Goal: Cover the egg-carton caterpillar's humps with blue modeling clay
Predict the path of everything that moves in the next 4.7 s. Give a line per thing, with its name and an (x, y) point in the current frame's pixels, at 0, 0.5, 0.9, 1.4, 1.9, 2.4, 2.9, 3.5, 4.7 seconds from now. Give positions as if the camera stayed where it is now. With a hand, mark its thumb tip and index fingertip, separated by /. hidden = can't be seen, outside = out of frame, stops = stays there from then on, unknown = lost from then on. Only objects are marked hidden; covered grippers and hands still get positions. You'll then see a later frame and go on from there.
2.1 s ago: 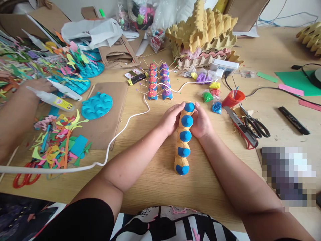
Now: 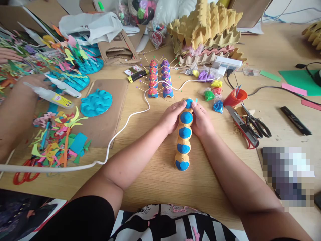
yellow egg-carton caterpillar with blue clay humps: (185, 135) (181, 136) (183, 135) (179, 134) (180, 134) (181, 136) (181, 137) (183, 138) (175, 136)
right hand: (192, 99)/(189, 105) (189, 103)/(191, 112) (190, 101)/(192, 107) (184, 107)/(187, 96) (186, 106)/(187, 98) (184, 109)/(185, 100) (184, 108)/(187, 103) (186, 106)/(188, 105) (181, 110)/(184, 100)

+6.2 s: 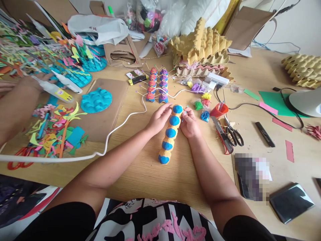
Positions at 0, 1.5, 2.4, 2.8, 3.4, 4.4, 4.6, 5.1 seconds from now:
left hand: (173, 108)/(173, 104) (179, 114)/(180, 105) (176, 111)/(178, 103) (177, 112)/(178, 103) (178, 113)/(179, 103) (180, 112)/(178, 109) stops
right hand: (182, 111)/(186, 111) (179, 112)/(181, 106) (177, 113)/(180, 106) (177, 114)/(181, 107) (181, 111)/(182, 106) (181, 113)/(182, 111) stops

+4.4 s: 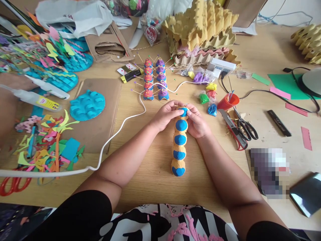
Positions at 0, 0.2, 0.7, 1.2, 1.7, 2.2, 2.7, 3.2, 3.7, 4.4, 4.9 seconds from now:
yellow egg-carton caterpillar with blue clay humps: (180, 141) (180, 141) (178, 141) (178, 141) (177, 141) (179, 143) (179, 143) (178, 142) (177, 142) (174, 140) (173, 139)
left hand: (185, 111)/(182, 106) (185, 111)/(182, 106) (185, 111)/(184, 105) (183, 104)/(182, 101) (185, 110)/(183, 100) (187, 110)/(185, 102) (187, 111)/(185, 103) (185, 109)/(184, 102) (184, 109)/(184, 102) (182, 104)/(181, 100) (182, 103)/(181, 100)

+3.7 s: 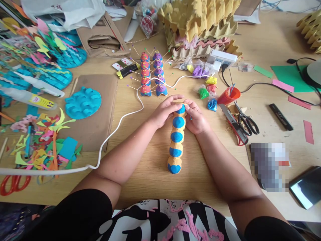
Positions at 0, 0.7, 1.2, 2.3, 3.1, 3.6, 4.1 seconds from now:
left hand: (183, 104)/(183, 97) (181, 99)/(180, 95) (180, 98)/(179, 95) (183, 99)/(180, 95) (180, 97)/(180, 94) stops
right hand: (186, 105)/(186, 103) (184, 105)/(183, 100) (183, 106)/(183, 100) (182, 106)/(183, 101) (184, 105)/(183, 99) (179, 109)/(180, 99) (182, 105)/(179, 95)

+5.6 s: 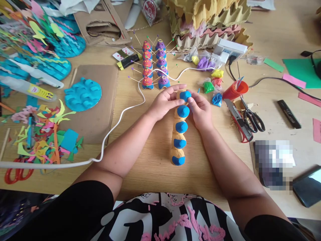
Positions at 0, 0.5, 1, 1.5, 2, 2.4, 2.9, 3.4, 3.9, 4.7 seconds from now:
yellow egg-carton caterpillar with blue clay humps: (181, 129) (180, 130) (183, 132) (182, 133) (181, 133) (182, 134) stops
thin blue sculpting tool: hidden (199, 92) (197, 92) (195, 92) (193, 93) hidden hidden hidden (194, 110) (196, 110)
left hand: (186, 100)/(185, 87) (187, 99)/(185, 91) (184, 94)/(184, 93) (181, 94)/(180, 91) (181, 95)/(181, 90) (183, 92)/(184, 88) (183, 95)/(186, 90) (185, 95)/(186, 90) (187, 93)/(187, 90) (184, 95)/(187, 89)

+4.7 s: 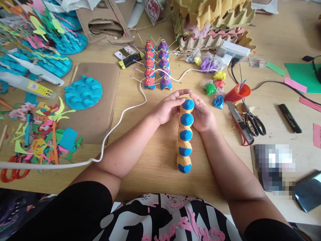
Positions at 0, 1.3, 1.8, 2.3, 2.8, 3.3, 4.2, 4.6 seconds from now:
yellow egg-carton caterpillar with blue clay humps: (186, 136) (186, 136) (186, 135) (186, 134) (178, 132) (175, 133) stops
thin blue sculpting tool: (198, 112) hidden hidden hidden hidden (195, 101) (195, 98) (195, 98)
left hand: (187, 96)/(190, 91) (186, 95)/(188, 91) (188, 100)/(188, 90) (191, 103)/(188, 88) (184, 91)/(185, 89) (187, 94)/(185, 91) (182, 88)/(188, 89) (187, 95)/(190, 94)
right hand: (194, 98)/(189, 96) (193, 98)/(188, 95) (193, 98)/(189, 95) (193, 95)/(188, 94) (191, 99)/(189, 90) (181, 106)/(182, 96) (182, 105)/(183, 97) (184, 104)/(185, 101)

